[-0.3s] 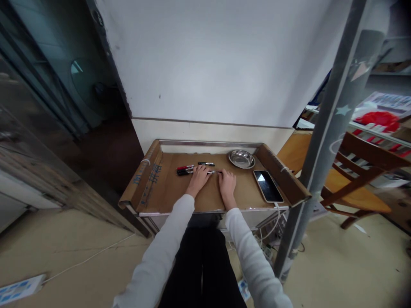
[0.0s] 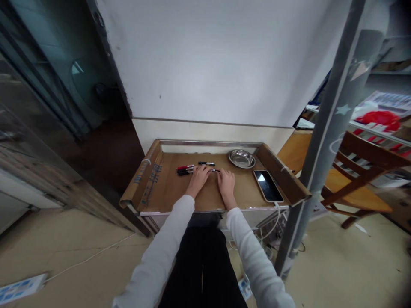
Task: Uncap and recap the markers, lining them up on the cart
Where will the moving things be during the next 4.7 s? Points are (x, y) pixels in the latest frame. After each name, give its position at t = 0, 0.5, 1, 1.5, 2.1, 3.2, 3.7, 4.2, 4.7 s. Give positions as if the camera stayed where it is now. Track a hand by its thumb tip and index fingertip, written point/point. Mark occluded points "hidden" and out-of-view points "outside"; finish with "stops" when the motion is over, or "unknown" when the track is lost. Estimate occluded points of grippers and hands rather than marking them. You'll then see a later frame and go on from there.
black marker: (206, 163) (206, 163) (206, 163) (208, 165) (207, 162) (209, 166) (209, 172) (189, 173) (190, 180)
black marker: (211, 170) (191, 173) (183, 174) stops
left hand: (211, 173)/(212, 170) (196, 174)/(196, 171) (199, 174)/(201, 171) (203, 167)/(204, 165) (205, 168)/(204, 167) (211, 169)/(212, 163) (210, 174)/(212, 171) (197, 177)/(198, 170) (201, 184)/(205, 182)
right hand: (218, 173)/(217, 172) (215, 173)/(213, 164) (215, 170)/(214, 167) (214, 172)/(214, 170) (215, 171)/(214, 170) (218, 173)/(217, 173) (215, 176)/(214, 168) (217, 181)/(218, 174) (217, 183)/(218, 176)

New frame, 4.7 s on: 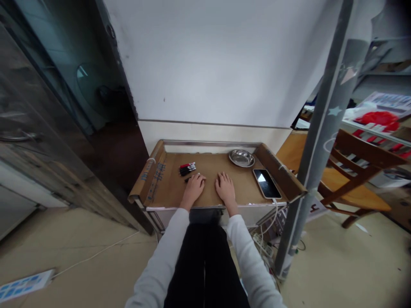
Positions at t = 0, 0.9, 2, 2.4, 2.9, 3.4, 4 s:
black marker: (192, 178) (204, 170) (205, 164) (207, 165) (208, 164) stops
black marker: (187, 172) (187, 172) (187, 172) (187, 172) (187, 172) (190, 174) (210, 169)
left hand: (203, 181)/(206, 180) (201, 174)/(204, 170) (203, 165)/(203, 164) (204, 169)/(205, 168) (204, 166)/(204, 166) (188, 179)/(189, 176) (209, 166)/(210, 163)
right hand: (218, 180)/(219, 174) (216, 166)/(211, 167) (214, 169)/(212, 166) (210, 172)/(208, 169) (214, 167)/(213, 166) (209, 173)/(208, 174) (212, 170)/(210, 171)

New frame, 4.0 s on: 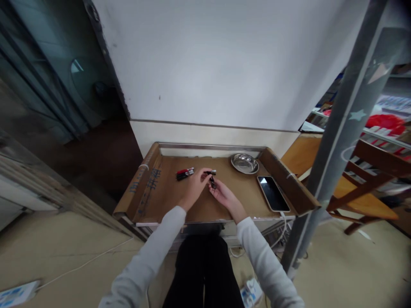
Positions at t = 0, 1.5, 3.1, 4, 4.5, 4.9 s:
black marker: (211, 180) (209, 171) stops
black marker: (186, 175) (186, 175) (211, 178) (209, 174) stops
left hand: (210, 175)/(211, 171) (205, 181)/(207, 181) (211, 178)/(211, 168) (204, 178)/(207, 177) (205, 181)/(208, 182) (211, 179)/(213, 179)

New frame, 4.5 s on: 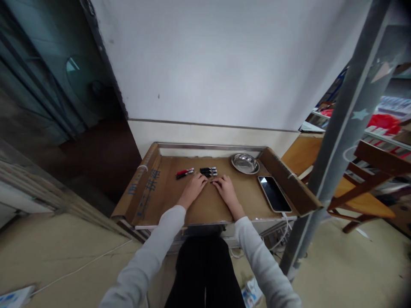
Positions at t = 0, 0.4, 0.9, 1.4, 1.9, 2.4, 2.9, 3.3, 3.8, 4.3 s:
black marker: (185, 175) (185, 175) (185, 175) (185, 175) (187, 176) (198, 185) (210, 180) (197, 183) (207, 178) (206, 176)
left hand: (205, 182)/(208, 182) (212, 180)/(213, 179) (207, 178)/(209, 177) (205, 177)/(207, 173) (193, 175)/(195, 171) (195, 186)/(199, 184) (211, 178)/(211, 171) (191, 179)/(190, 177) (202, 183)/(204, 182) (201, 180)/(205, 177)
right hand: (214, 182)/(212, 181) (220, 180)/(217, 179) (217, 178)/(214, 178) (216, 177)/(213, 175) (220, 179)/(216, 175) (207, 179)/(203, 177) (212, 181)/(211, 182) (220, 183)/(218, 179) (229, 176)/(229, 174) (215, 181)/(212, 179)

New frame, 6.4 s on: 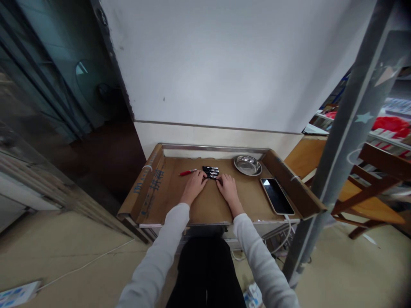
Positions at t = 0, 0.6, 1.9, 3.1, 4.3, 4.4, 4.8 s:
red marker: (187, 173) (189, 172) (215, 179) (210, 182) stops
left hand: (206, 179)/(207, 178) (189, 174)/(189, 168) (212, 182)/(212, 174) (207, 183)/(208, 181) (203, 182)/(205, 179) (197, 180)/(198, 176) (194, 181)/(193, 174)
right hand: (219, 180)/(217, 180) (219, 182)/(216, 182) (220, 178)/(217, 176) (221, 179)/(220, 173) (221, 181)/(220, 178) (227, 181)/(225, 177) (226, 183)/(224, 180)

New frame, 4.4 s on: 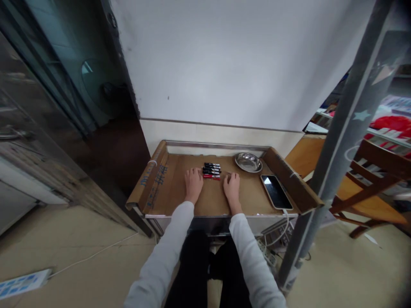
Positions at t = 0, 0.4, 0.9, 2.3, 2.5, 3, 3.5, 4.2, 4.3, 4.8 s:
left hand: (199, 176)/(201, 172) (196, 177)/(195, 170) (196, 176)/(196, 170) (208, 174)/(213, 171) (209, 174)/(213, 172) (211, 176)/(215, 174) (211, 177)/(216, 175) (213, 179)/(215, 173) (214, 181)/(216, 175) (214, 179)/(214, 176)
right hand: (228, 177)/(226, 173) (227, 179)/(225, 176) (227, 180)/(225, 176) (213, 182)/(210, 181) (216, 179)/(213, 179) (218, 178)/(215, 177) stops

